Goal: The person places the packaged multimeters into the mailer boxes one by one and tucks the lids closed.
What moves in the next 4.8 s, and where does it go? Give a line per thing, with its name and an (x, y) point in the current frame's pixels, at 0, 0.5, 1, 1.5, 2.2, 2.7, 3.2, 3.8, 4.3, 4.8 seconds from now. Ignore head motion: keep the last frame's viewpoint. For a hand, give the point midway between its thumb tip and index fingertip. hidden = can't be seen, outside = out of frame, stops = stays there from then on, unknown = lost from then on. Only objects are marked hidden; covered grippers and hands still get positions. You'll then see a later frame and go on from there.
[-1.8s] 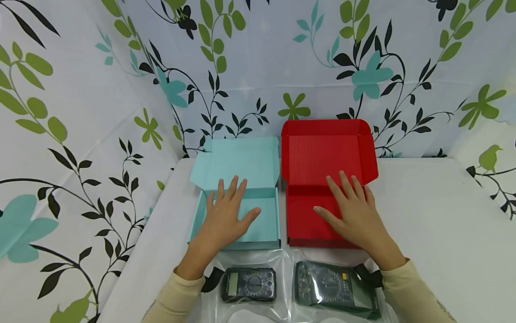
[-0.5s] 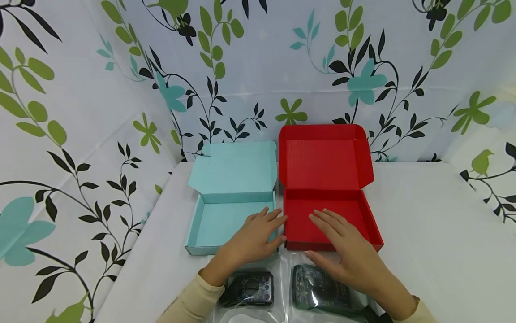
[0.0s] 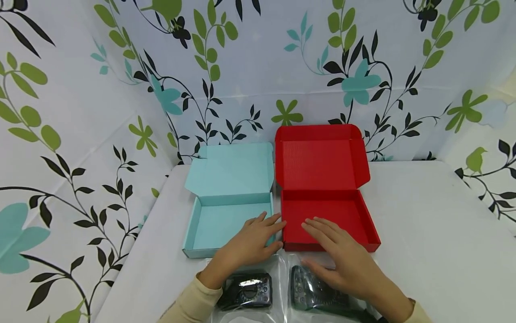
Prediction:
green multimeter in plastic bag: (327, 292) (327, 292) (327, 292) (326, 290) (327, 291) (334, 261) (335, 226) (329, 216) (325, 217) (324, 217)
left hand: (279, 233) (279, 234) (279, 234) (279, 233) (279, 235) (279, 235) (278, 238) (279, 242) stops
right hand: (299, 248) (301, 290) (307, 295) (310, 295) (310, 295) (318, 263) (317, 226) (312, 217) (307, 218) (306, 217)

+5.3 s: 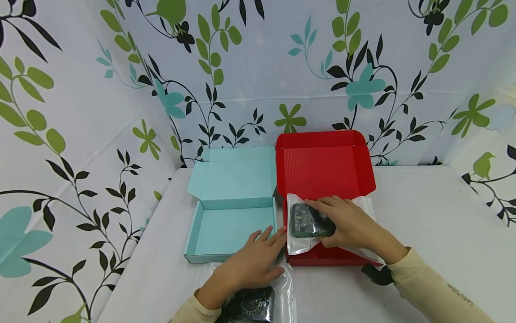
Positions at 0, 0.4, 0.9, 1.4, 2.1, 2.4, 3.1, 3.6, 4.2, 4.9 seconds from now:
right hand: (309, 223) (308, 223) (308, 224) (308, 225) (307, 229) (307, 231) (306, 233) (311, 228) (347, 195) (364, 185)

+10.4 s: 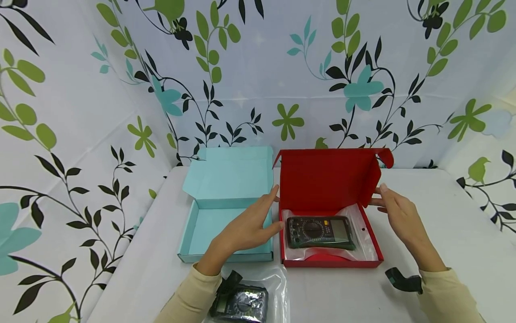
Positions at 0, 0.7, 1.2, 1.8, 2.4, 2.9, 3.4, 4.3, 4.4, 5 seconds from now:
red mailer box: (327, 209) (328, 213) (330, 215) (330, 217) (331, 220) (330, 222) (331, 223) (331, 226) stops
right hand: (371, 188) (371, 186) (370, 189) (373, 187) (373, 188) (373, 191) (373, 194) (376, 200) (376, 200) (377, 205)

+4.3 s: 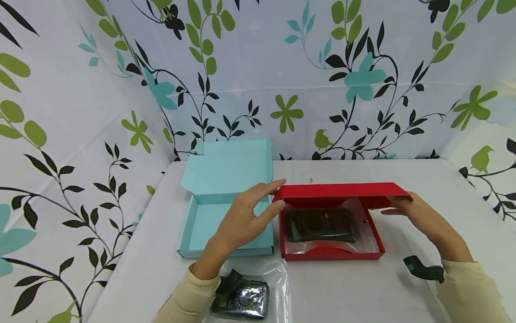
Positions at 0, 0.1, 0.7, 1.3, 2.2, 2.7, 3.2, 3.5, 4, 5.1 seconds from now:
left hand: (281, 193) (281, 194) (282, 199) (282, 202) (282, 213) (283, 219) (283, 224) (284, 227) (284, 233) (284, 247)
right hand: (377, 192) (377, 192) (378, 198) (370, 205) (401, 208) (399, 216) (397, 220) (396, 224) (396, 227) (391, 240)

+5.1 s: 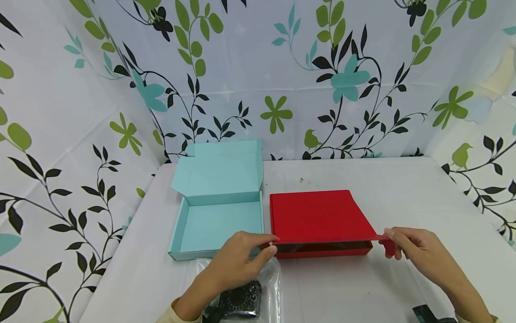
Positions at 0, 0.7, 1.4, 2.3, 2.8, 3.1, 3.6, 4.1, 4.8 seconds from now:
left hand: (275, 244) (275, 250) (276, 251) (274, 248) (274, 244) (272, 251) (273, 255) (269, 255) (271, 251)
right hand: (378, 234) (373, 240) (370, 242) (367, 240) (366, 240) (363, 242) (363, 244) (361, 246) (360, 247)

